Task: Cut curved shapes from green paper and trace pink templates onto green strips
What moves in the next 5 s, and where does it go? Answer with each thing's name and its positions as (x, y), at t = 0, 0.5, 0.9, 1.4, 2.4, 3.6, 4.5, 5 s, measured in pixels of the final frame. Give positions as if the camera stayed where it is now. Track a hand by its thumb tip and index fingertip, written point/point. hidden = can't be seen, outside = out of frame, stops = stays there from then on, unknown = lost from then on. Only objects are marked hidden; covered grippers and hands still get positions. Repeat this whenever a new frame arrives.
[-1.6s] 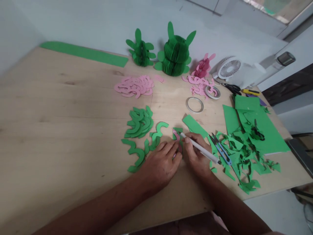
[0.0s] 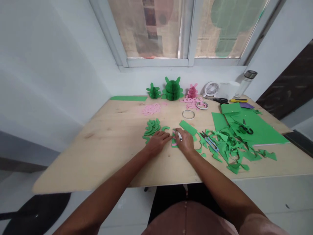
white pen: (179, 135) (180, 135) (180, 135) (181, 135) (181, 135) (185, 133) (181, 145) (181, 145)
left hand: (166, 141)/(172, 139) (166, 140)/(172, 139) (166, 138)/(173, 138) (164, 138)/(173, 138) (162, 137)/(172, 137) (162, 137)/(172, 138) (164, 136)/(171, 137) (171, 133)/(172, 135)
right hand: (176, 133)/(175, 131) (176, 132)/(175, 131) (176, 132)/(174, 131) (175, 131)/(174, 131) (175, 131)/(173, 130) (175, 131)/(174, 131) (174, 141)/(171, 138) (174, 141)/(171, 139)

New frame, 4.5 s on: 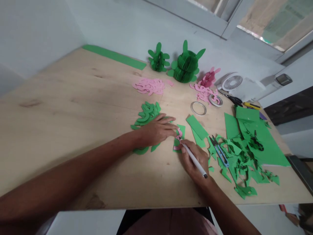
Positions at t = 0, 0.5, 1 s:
left hand: (168, 135)/(176, 138) (178, 134)/(178, 136) (179, 134)/(177, 136)

